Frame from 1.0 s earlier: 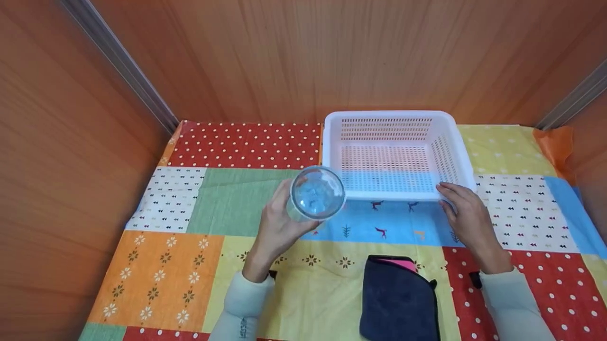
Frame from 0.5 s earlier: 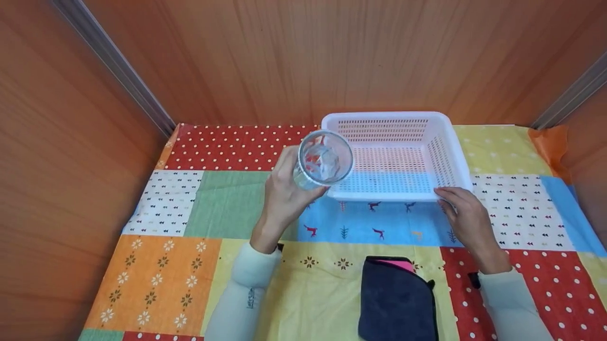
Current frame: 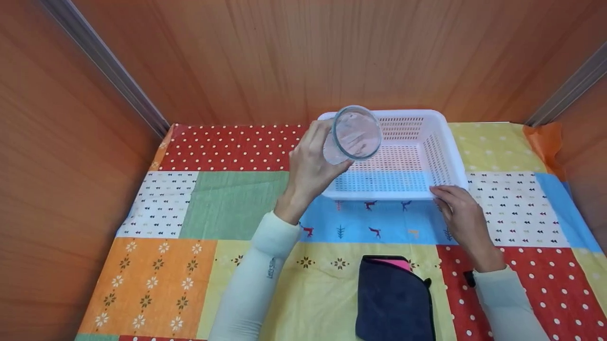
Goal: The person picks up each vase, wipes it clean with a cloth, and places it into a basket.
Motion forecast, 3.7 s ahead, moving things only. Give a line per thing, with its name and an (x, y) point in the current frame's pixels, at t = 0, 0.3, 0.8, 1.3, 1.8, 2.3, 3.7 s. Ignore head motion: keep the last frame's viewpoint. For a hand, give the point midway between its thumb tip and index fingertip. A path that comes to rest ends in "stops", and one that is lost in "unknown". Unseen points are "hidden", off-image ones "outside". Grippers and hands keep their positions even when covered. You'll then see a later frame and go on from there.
clear glass vase: (349, 138) (361, 141) (368, 153) (367, 159) (371, 158) (379, 160) (381, 163)
left hand: (345, 140) (360, 140) (372, 151) (375, 157) (383, 155) (391, 160) (395, 164)

